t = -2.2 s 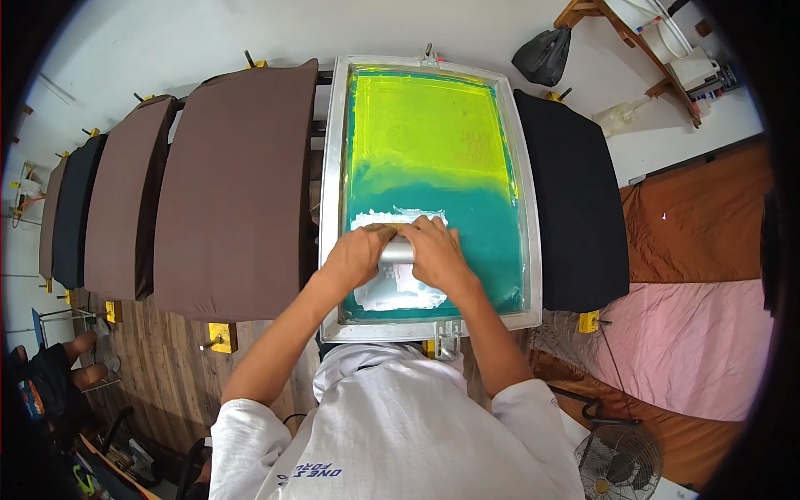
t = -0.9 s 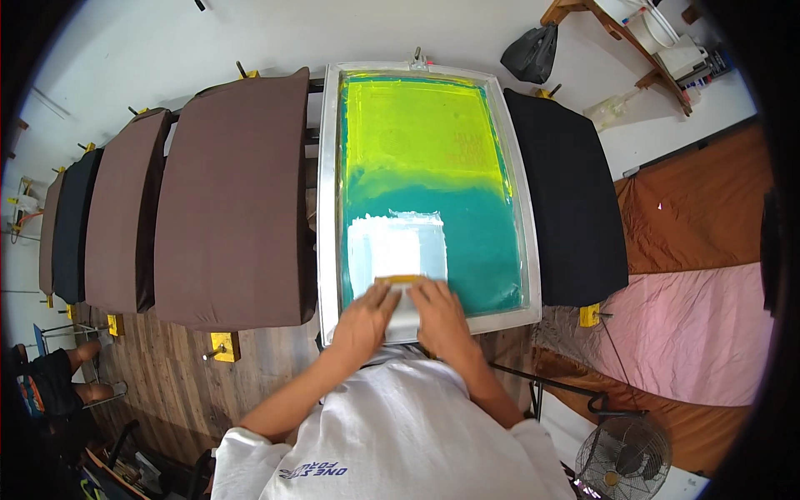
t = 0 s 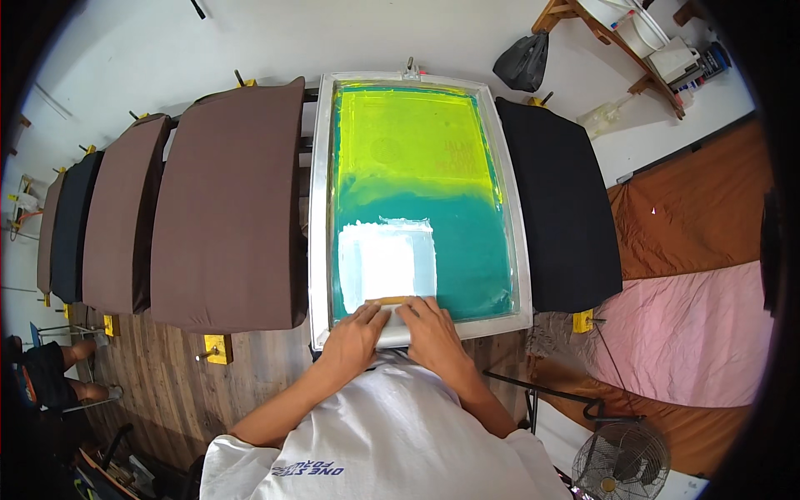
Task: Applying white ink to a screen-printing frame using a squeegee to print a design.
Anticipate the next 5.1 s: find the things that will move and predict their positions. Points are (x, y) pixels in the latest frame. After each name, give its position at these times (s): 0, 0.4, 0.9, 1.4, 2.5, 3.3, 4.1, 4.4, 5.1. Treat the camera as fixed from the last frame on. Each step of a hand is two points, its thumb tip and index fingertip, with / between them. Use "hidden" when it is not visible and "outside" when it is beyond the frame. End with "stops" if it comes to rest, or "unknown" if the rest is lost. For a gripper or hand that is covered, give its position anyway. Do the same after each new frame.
squeegee with silver handle and yellow blade: (392, 321) (391, 249) (396, 298) (397, 301) (389, 265) (383, 273) (392, 286) (395, 321) (396, 309)
left hand: (365, 338)/(386, 309) (367, 256)/(382, 242) (373, 308)/(384, 291) (372, 320)/(386, 293) (362, 278)/(381, 258) (355, 287)/(375, 260) (363, 305)/(383, 279) (364, 333)/(385, 305) (366, 334)/(386, 301)
right hand: (415, 332)/(402, 315) (415, 253)/(401, 238) (421, 302)/(406, 288) (418, 321)/(405, 294) (415, 273)/(399, 259) (409, 286)/(394, 267) (413, 299)/(402, 281) (421, 328)/(402, 308) (421, 329)/(403, 301)

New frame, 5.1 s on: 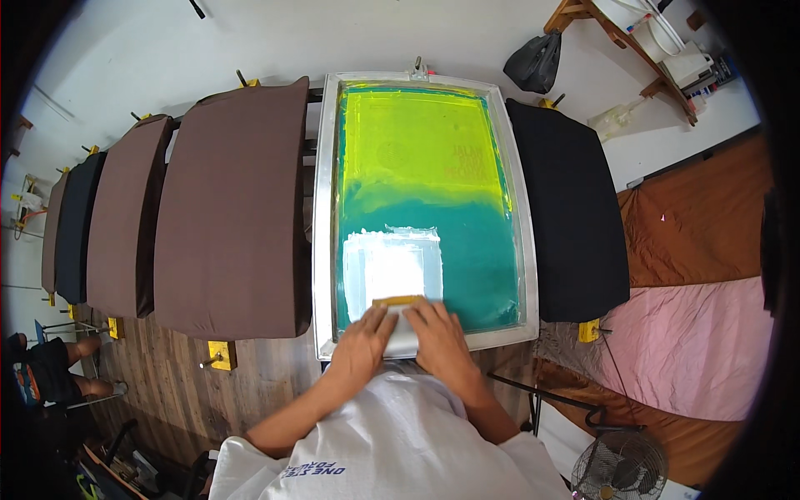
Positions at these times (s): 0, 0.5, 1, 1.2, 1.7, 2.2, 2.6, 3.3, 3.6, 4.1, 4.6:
squeegee with silver handle and yellow blade: (401, 321) (397, 306) (391, 298) (391, 337) (399, 277) (400, 329) (393, 287) (393, 288) (394, 294) (395, 299) (392, 304)
left hand: (370, 345)/(391, 314) (372, 327)/(391, 294) (359, 327)/(381, 290) (362, 366)/(383, 330) (373, 296)/(391, 269) (372, 351)/(393, 317) (368, 306)/(387, 275) (367, 314)/(387, 276) (367, 315)/(389, 280) (369, 320)/(389, 285) (365, 332)/(387, 294)
right hand: (425, 342)/(408, 314) (420, 321)/(406, 296) (413, 315)/(397, 293) (413, 350)/(398, 329) (426, 292)/(407, 268) (426, 350)/(407, 318) (416, 304)/(398, 274) (417, 302)/(397, 275) (417, 308)/(398, 280) (417, 315)/(399, 287) (415, 316)/(397, 290)

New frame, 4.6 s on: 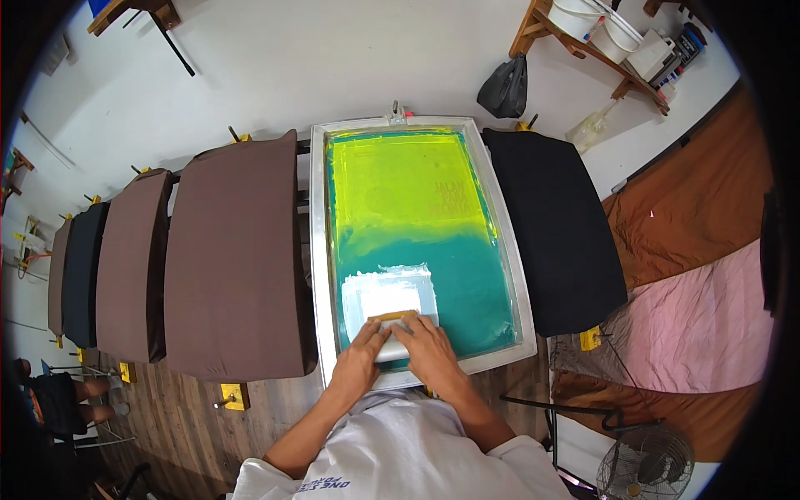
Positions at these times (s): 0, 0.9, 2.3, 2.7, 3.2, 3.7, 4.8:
squeegee with silver handle and yellow blade: (392, 336) (395, 346) (397, 358) (402, 365) (403, 360) (382, 306) (405, 293)
left hand: (370, 364)/(387, 327) (373, 373)/(389, 336) (376, 379)/(391, 351) (381, 381)/(392, 357) (384, 378)/(395, 353) (364, 321)/(379, 294) (380, 303)/(395, 288)
right hand: (416, 346)/(396, 323) (414, 357)/(398, 338) (420, 371)/(402, 350) (422, 377)/(403, 352) (428, 368)/(407, 346) (408, 315)/(391, 295) (425, 299)/(408, 283)

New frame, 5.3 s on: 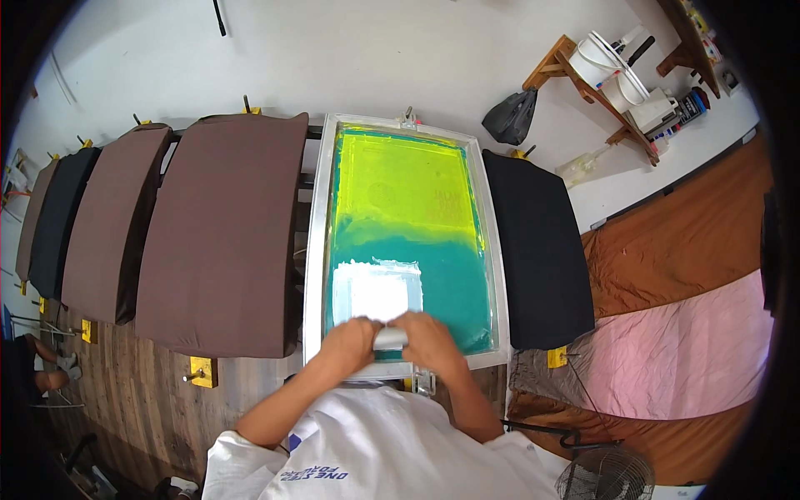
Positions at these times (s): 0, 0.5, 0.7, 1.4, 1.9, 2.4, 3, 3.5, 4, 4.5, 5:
squeegee with silver handle and yellow blade: (390, 337) (390, 321) (393, 358) (387, 358) (376, 297) (396, 307) (401, 353) (389, 328) (402, 290) (402, 343) (390, 309)
left hand: (364, 350)/(381, 330) (367, 332)/(382, 312) (368, 368)/(382, 344) (361, 372)/(379, 346) (351, 305)/(368, 287) (371, 316)/(387, 297) (375, 367)/(389, 344) (366, 343)/(378, 324) (375, 297)/(387, 285) (376, 351)/(388, 334) (366, 324)/(384, 304)
right hand: (411, 344)/(391, 327) (409, 336)/(395, 310) (412, 374)/(396, 346) (407, 376)/(392, 350) (396, 304)/(382, 288) (417, 313)/(400, 297) (419, 364)/(402, 341) (410, 343)/(392, 318) (418, 298)/(401, 280) (421, 351)/(402, 329) (410, 328)/(393, 302)

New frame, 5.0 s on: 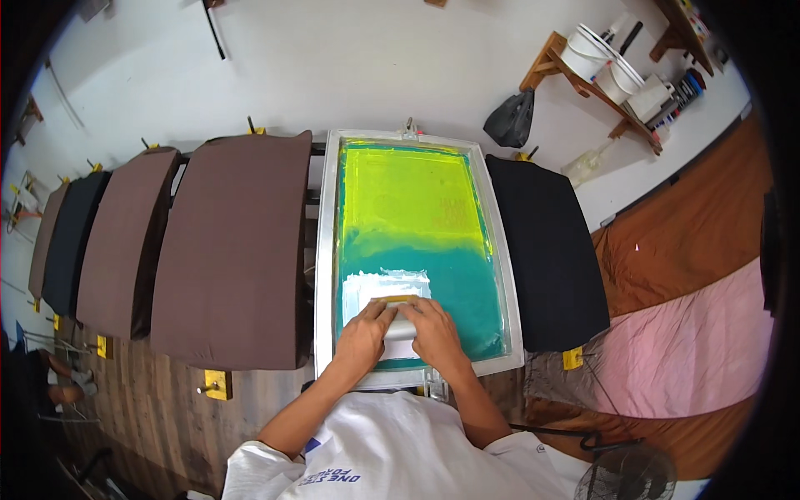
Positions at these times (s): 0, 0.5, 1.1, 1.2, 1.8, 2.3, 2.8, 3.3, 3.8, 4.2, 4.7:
squeegee with silver handle and yellow blade: (399, 319) (394, 328) (393, 338) (393, 338) (389, 295) (394, 364) (396, 353) (403, 292) (399, 328) (398, 353) (398, 317)
left hand: (376, 335)/(393, 314) (368, 342)/(388, 315) (371, 359)/(388, 331) (370, 358)/(387, 330) (367, 302)/(384, 286) (369, 379)/(388, 354) (373, 369)/(390, 342) (376, 301)/(386, 290) (373, 339)/(390, 318) (372, 367)/(391, 344) (380, 324)/(396, 307)
right hand: (420, 336)/(401, 312) (412, 336)/(397, 315) (416, 349)/(398, 331) (415, 350)/(398, 330) (411, 302)/(393, 286) (417, 370)/(397, 351) (416, 369)/(401, 344) (417, 295)/(402, 282) (419, 338)/(400, 314) (419, 364)/(400, 342) (421, 322)/(407, 305)

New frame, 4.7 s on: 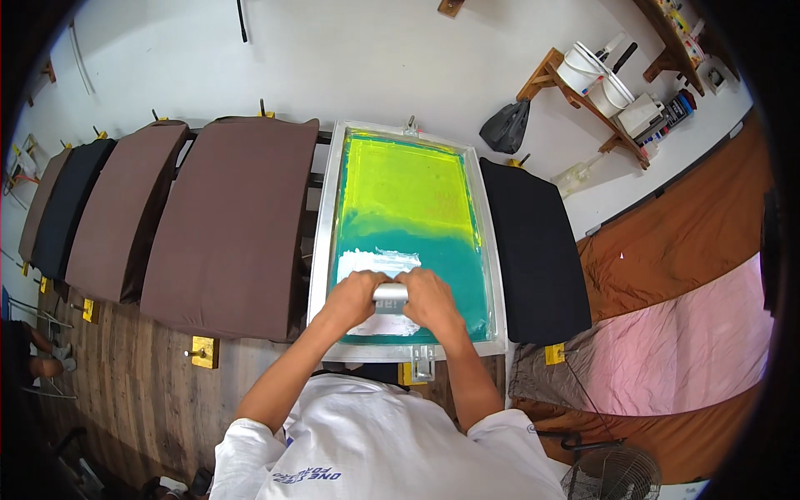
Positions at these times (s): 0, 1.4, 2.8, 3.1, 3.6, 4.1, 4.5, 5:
squeegee with silver handle and yellow blade: (390, 294) (377, 308) (361, 326) (372, 319) (370, 311) (379, 296) (385, 308) (397, 277)
left hand: (372, 299)/(389, 284) (369, 331)/(385, 308) (342, 338)/(354, 316) (352, 330)/(367, 312) (344, 333)/(370, 302) (361, 307)/(374, 285) (378, 316)/(383, 299) (378, 285)/(388, 273)
right hand: (412, 300)/(399, 283) (395, 333)/(387, 305) (382, 332)/(373, 318) (395, 322)/(383, 311) (383, 323)/(377, 307) (399, 315)/(384, 290) (403, 333)/(393, 304) (414, 290)/(399, 270)

